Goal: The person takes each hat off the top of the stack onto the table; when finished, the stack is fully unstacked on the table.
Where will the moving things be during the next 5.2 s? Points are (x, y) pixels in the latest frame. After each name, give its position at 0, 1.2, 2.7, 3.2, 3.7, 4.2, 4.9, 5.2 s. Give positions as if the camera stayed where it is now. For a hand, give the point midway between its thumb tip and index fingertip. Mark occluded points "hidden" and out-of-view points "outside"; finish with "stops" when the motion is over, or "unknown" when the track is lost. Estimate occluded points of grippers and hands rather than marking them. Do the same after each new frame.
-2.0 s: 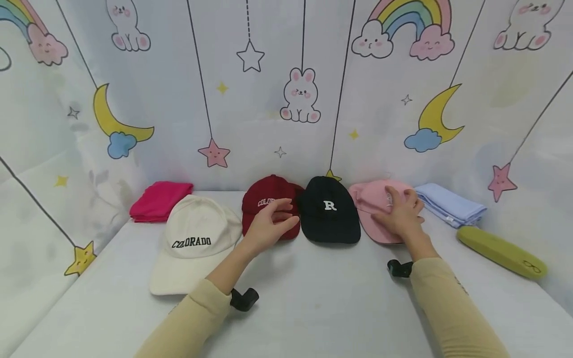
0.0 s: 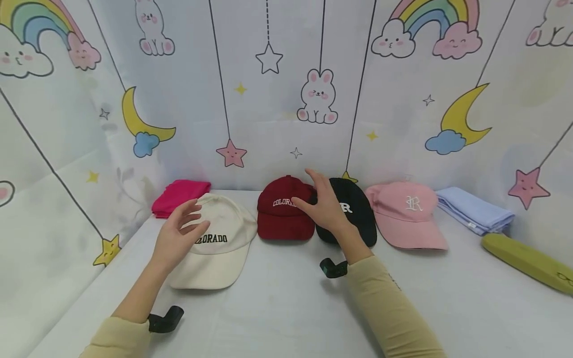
white COLORADO cap: (211, 240) (211, 240) (204, 238) (206, 236) (211, 225) (217, 217) (222, 211) (223, 211)
left hand: (203, 212) (184, 236) (180, 245) (182, 241) (188, 230) (192, 221) (202, 216) (202, 216)
right hand: (301, 184) (246, 199) (228, 210) (232, 208) (237, 198) (242, 193) (247, 188) (246, 191)

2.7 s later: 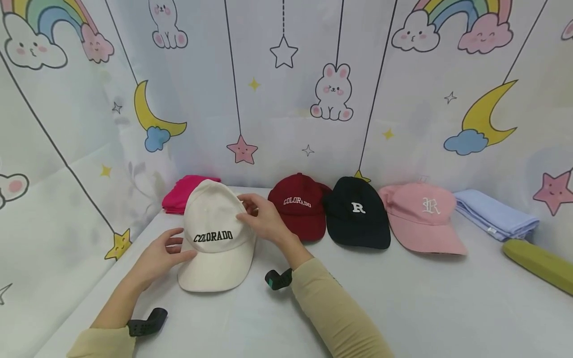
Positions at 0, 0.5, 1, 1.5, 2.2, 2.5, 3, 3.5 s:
white COLORADO cap: (215, 237) (216, 234) (222, 223) (227, 215) (233, 209) stops
left hand: (190, 242) (192, 238) (198, 227) (203, 218) (212, 213) stops
right hand: (239, 208) (243, 206) (248, 196) (253, 190) (258, 186) (257, 188) (258, 191) (261, 192)

